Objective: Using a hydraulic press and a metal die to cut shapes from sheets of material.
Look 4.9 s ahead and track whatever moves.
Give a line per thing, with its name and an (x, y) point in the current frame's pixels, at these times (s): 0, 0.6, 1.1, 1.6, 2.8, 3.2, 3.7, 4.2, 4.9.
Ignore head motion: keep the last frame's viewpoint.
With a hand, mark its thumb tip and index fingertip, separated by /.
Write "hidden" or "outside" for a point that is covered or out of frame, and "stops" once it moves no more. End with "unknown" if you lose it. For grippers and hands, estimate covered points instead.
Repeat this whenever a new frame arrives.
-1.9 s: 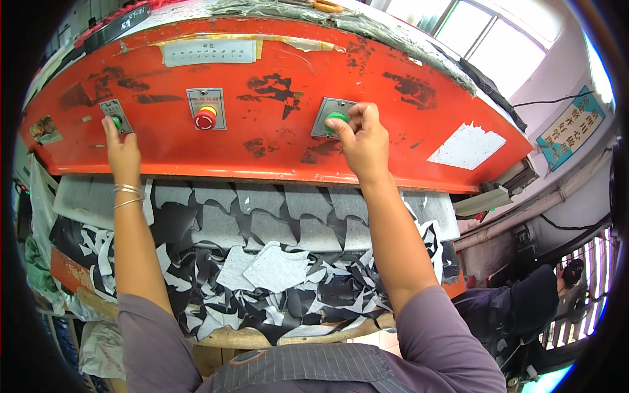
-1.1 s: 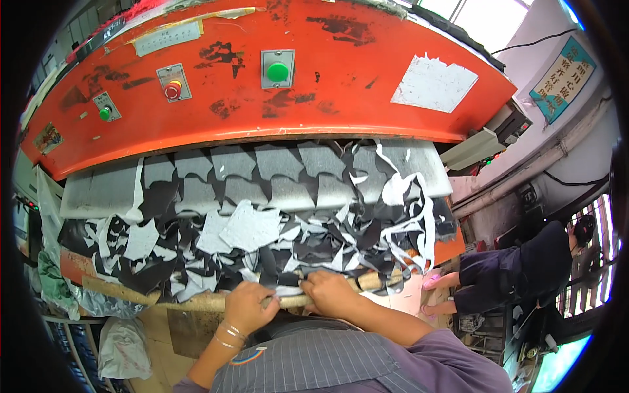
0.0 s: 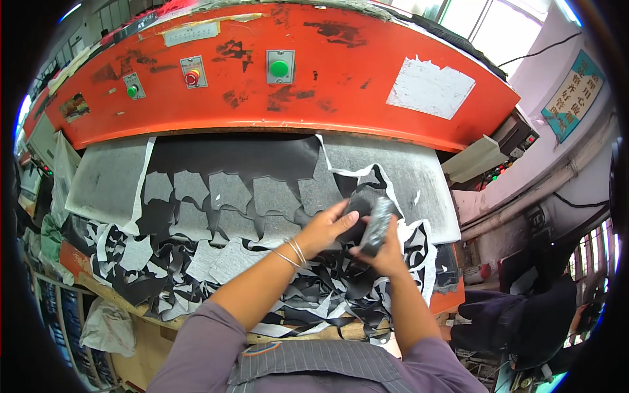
metal cutting die: (376, 226) (382, 245) hidden hidden hidden hidden hidden hidden hidden
black cut leather pieces: (358, 211) (320, 227) (293, 281) (275, 286) hidden (174, 342) (216, 391) hidden hidden
left hand: (350, 214)/(352, 211) (308, 223)/(317, 219) (277, 278)/(273, 271) (265, 288)/(244, 262) (209, 341)/(209, 335) (200, 369)/(200, 371) outside unknown
right hand: (353, 250)/(370, 218) (376, 258)/(385, 231) (337, 212)/(337, 192) (345, 215)/(344, 196) (207, 218)/(208, 207) (170, 322)/(160, 312) (207, 372)/(201, 374) (225, 335)/(199, 304) (365, 176)/(357, 154)

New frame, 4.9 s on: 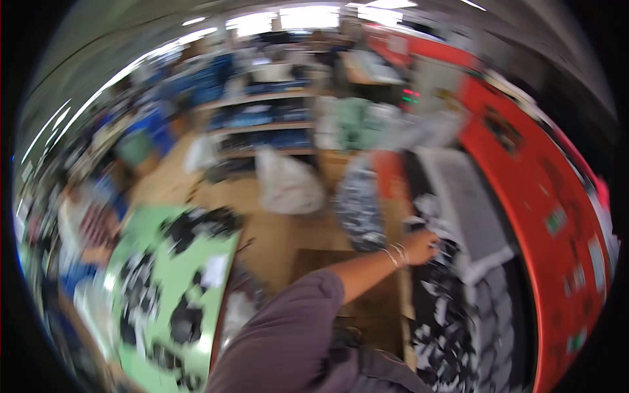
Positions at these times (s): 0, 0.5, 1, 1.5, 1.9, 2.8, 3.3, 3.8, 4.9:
metal cutting die: hidden hidden outside outside outside (493, 308) (494, 261) stops
black leather sheet with white edges: (501, 329) (530, 280) (527, 300) (524, 304) (512, 313) (512, 289) stops
left hand: (427, 250)/(427, 242) (482, 245)/(483, 231) (478, 242)/(480, 235) (450, 234)/(452, 230) (444, 243)/(449, 238) (475, 254)/(486, 247) (474, 251)/(486, 238) (476, 249)/(489, 236) (482, 241)/(494, 228)
right hand: (514, 391)/(525, 379) outside (517, 341)/(517, 348) (497, 364)/(495, 374) outside (503, 309)/(501, 316) (500, 255)/(504, 258) (483, 277)/(504, 270) (483, 277)/(504, 277)

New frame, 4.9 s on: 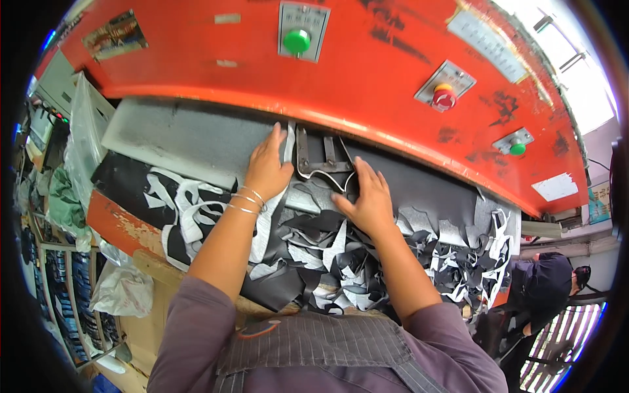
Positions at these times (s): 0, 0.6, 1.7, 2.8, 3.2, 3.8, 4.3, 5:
metal cutting die: (322, 159) hidden (318, 155) (370, 166) (370, 171) (368, 179) stops
sliding press table with grey cutting board: (314, 196) (320, 196) (320, 196) (320, 196) (320, 196) (329, 202) (372, 248) (321, 206)
left hand: (280, 161)/(274, 126) (293, 236)/(275, 242) (302, 219)/(300, 189) (336, 193)/(337, 153) (341, 187)/(340, 149) (337, 190)/(339, 154) (339, 212)/(327, 210) (319, 340)/(315, 326)
right hand: (340, 197)/(365, 161) (500, 247)/(520, 234) (332, 183)/(331, 151) (381, 202)/(399, 163) (386, 200)/(404, 168) (389, 204)/(414, 172) (514, 209)/(534, 198) (346, 339)/(348, 322)

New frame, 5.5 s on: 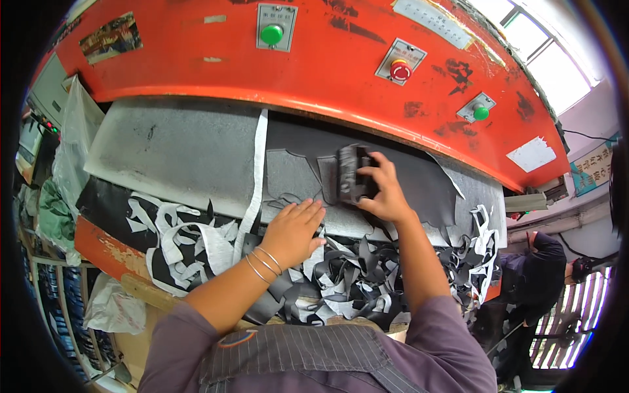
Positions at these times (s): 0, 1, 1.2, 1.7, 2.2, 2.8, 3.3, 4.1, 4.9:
metal cutting die: (354, 175) (383, 183) (383, 188) (388, 190) (394, 193) hidden hidden (440, 195) (421, 199)
sliding press table with grey cutting board: (300, 201) (300, 201) (300, 201) (300, 201) (320, 206) (363, 280) (345, 260) (348, 211) (348, 211)
white-backed cut leather piece: (329, 180) (357, 226) (353, 242) (313, 248) stops
left hand: (320, 243)/(324, 207) (350, 233)/(339, 219) (342, 245)/(333, 238) (378, 241)/(374, 218) (373, 233)/(368, 214) (360, 327)/(352, 314) (365, 337)/(365, 331) (394, 246)/(394, 198) (370, 293)/(364, 286)
right hand: (360, 205)/(362, 173) (392, 216)/(398, 185) (399, 221)/(404, 191) (401, 221)/(407, 194) (406, 221)/(420, 189) (398, 327)/(404, 307) (384, 334)/(385, 320) (425, 230)/(430, 198) (419, 222)/(423, 192)

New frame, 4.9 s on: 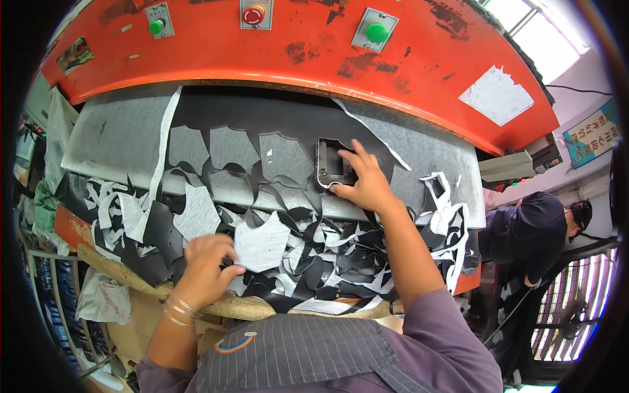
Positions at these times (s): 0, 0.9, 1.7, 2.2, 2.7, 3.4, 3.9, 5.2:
metal cutting die: (336, 165) (344, 172) hidden hidden (338, 152) (379, 156) (367, 147) (376, 155)
sliding press table with grey cutting board: (270, 182) (270, 182) (270, 182) (265, 181) (297, 181) stops
white-backed cut leather piece: (260, 243) (248, 238) stops
black cut leather piece: hidden hidden hidden hidden hidden (334, 162) (329, 172) (270, 210)
left hand: (243, 270)/(236, 261) (319, 226)/(314, 201) (117, 139)/(116, 154) (282, 308)/(283, 292) (313, 219)/(308, 203) (341, 174)/(314, 153) (323, 174)/(310, 154) (368, 209)/(362, 185)
right hand: (336, 194)/(342, 158) (358, 210)/(372, 173) (350, 177)/(368, 170) (312, 299)/(307, 282) (335, 186)/(341, 151) (375, 185)/(378, 166) (360, 170)/(371, 154) (398, 163)/(399, 170)

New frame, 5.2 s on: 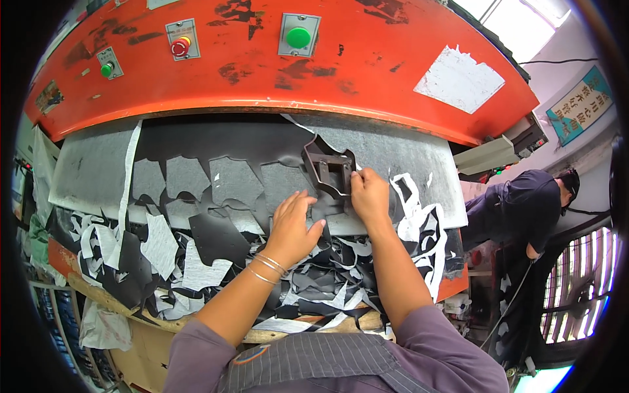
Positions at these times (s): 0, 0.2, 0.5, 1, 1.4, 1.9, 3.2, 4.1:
metal cutting die: (329, 167) (328, 166) (326, 164) (323, 165) (324, 161) (331, 165) (328, 161) (379, 286)
left hand: (321, 224)/(313, 200) (332, 221)/(322, 199) (330, 217)/(319, 195) (331, 231)/(318, 205) (313, 213)/(302, 196) (316, 222)/(313, 198) (311, 211)/(308, 192) (258, 270)/(248, 260)
right hand: (353, 173)/(358, 180) (351, 169)/(356, 175) (348, 185)/(357, 151) (350, 200)/(345, 142) (345, 198)/(346, 139) (352, 199)/(350, 146) (351, 171)/(348, 146) (379, 301)/(377, 282)

